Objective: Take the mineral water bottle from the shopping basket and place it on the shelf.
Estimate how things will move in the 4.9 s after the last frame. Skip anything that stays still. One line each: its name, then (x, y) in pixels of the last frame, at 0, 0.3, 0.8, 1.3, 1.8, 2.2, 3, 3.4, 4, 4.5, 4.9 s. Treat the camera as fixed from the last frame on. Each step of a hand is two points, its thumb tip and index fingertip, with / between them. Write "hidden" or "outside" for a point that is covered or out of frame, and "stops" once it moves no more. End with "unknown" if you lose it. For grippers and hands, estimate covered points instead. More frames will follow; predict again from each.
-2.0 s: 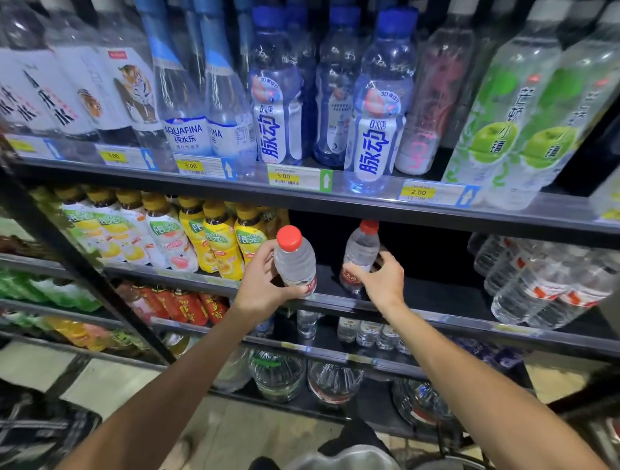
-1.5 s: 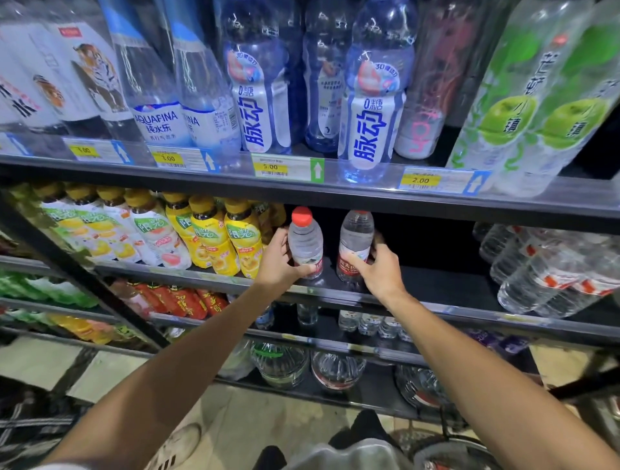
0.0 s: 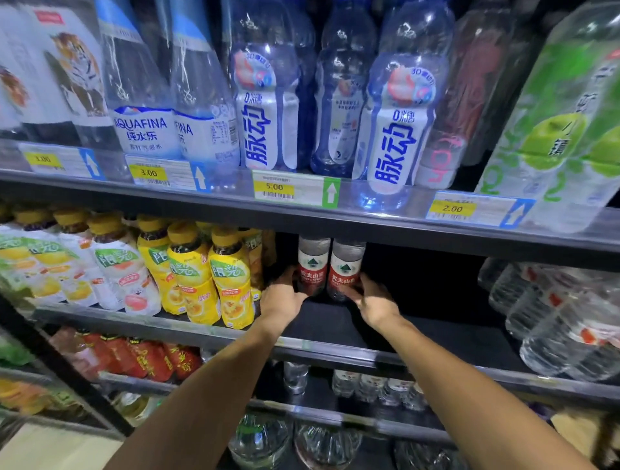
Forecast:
red-capped water bottle: (313, 262) (314, 249) stops
red-capped water bottle: (345, 266) (343, 253) stops
left hand: (308, 291)/(296, 270) (313, 277)/(299, 260) (314, 294)/(300, 267) (359, 372)/(357, 320) outside outside outside outside outside outside outside
right hand: (342, 289)/(357, 277) (338, 272)/(351, 268) (344, 289)/(363, 271) (411, 391)/(420, 348) outside outside outside outside outside outside outside

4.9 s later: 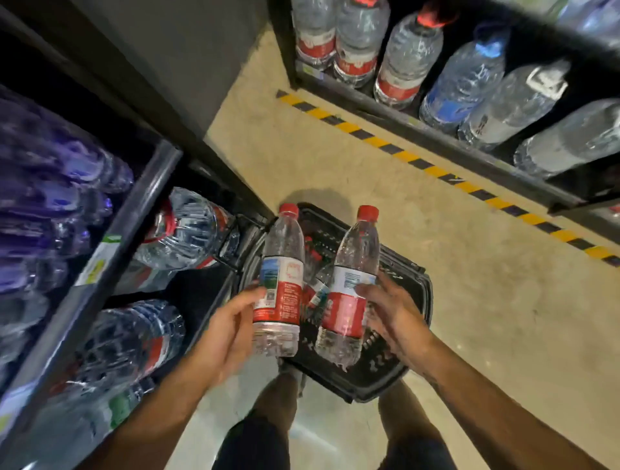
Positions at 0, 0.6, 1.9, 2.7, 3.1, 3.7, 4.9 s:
red-capped water bottle: (280, 282) outside hidden hidden hidden hidden hidden
red-capped water bottle: (349, 288) outside hidden hidden hidden hidden hidden

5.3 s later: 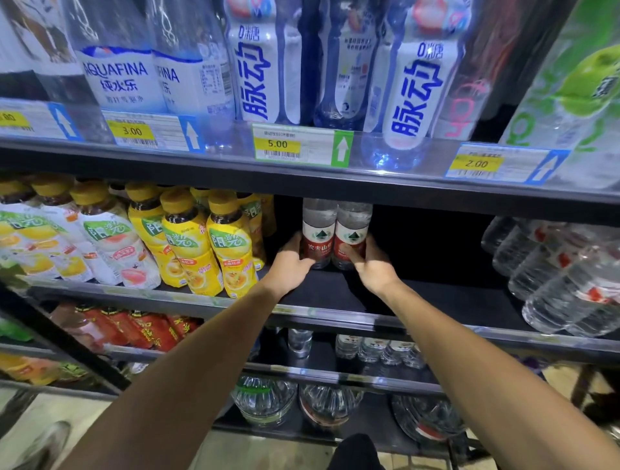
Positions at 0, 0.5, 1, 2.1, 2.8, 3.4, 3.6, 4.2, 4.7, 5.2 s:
red-capped water bottle: (352, 235) (344, 225) stops
left hand: (312, 257)/(306, 232) (316, 237)/(302, 217) (320, 297)/(311, 261) outside outside outside outside outside outside outside
right hand: (342, 244)/(356, 232) (335, 233)/(349, 229) (357, 295)/(377, 267) outside outside outside outside outside outside outside

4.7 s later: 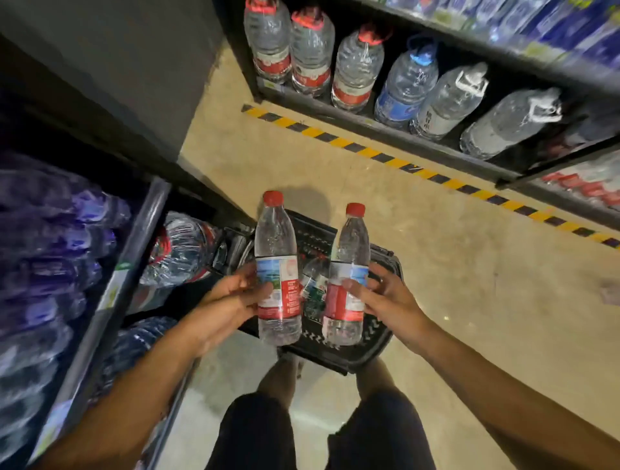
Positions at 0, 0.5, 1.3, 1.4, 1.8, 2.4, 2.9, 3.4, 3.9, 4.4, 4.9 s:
red-capped water bottle: (277, 270) (166, 354) outside outside hidden hidden hidden hidden hidden hidden hidden
red-capped water bottle: (348, 276) (368, 361) outside outside hidden hidden hidden hidden hidden outside hidden
left hand: (276, 292)/(279, 269) (190, 398)/(212, 321) outside outside unknown
right hand: (344, 287)/(345, 267) (365, 367)/(332, 323) outside outside unknown

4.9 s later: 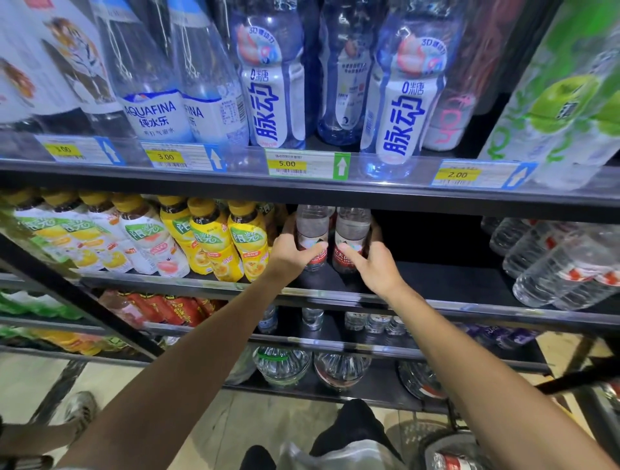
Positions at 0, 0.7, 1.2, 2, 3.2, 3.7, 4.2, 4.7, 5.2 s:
red-capped water bottle: (313, 235) (317, 235) (319, 232) (314, 228) (314, 223) stops
red-capped water bottle: (351, 238) (350, 237) (350, 235) (344, 230) (345, 225) stops
left hand: (325, 247)/(312, 241) (320, 257)/(310, 240) (318, 261)/(306, 234) (318, 254)/(303, 235) (385, 410)/(377, 359) outside outside outside outside
right hand: (340, 247)/(360, 226) (342, 250)/(357, 244) (336, 267)/(362, 214) (332, 257)/(353, 238) (452, 435)/(457, 375) outside outside outside outside

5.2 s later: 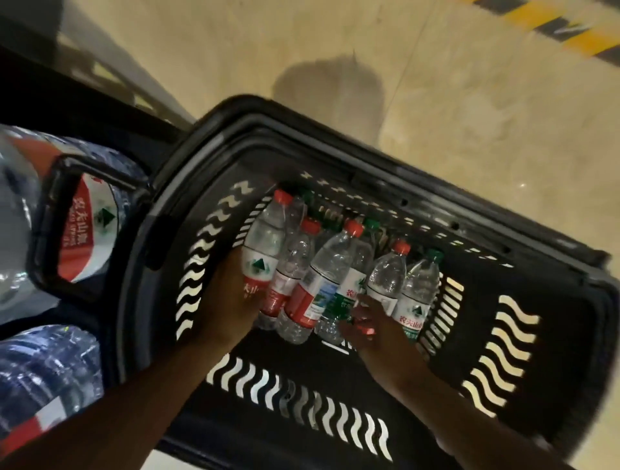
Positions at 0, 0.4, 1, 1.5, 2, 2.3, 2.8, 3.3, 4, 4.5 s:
red-capped water bottle: (262, 252) (252, 269) (171, 379) hidden hidden hidden hidden hidden hidden hidden
red-capped water bottle: (319, 282) (320, 281) (319, 391) hidden hidden hidden hidden hidden hidden hidden
left hand: (271, 285)/(255, 248) (265, 299)/(245, 256) (224, 434)/(187, 360) unknown
right hand: (339, 322)/(348, 296) (290, 290)/(336, 281) outside/(313, 396) unknown

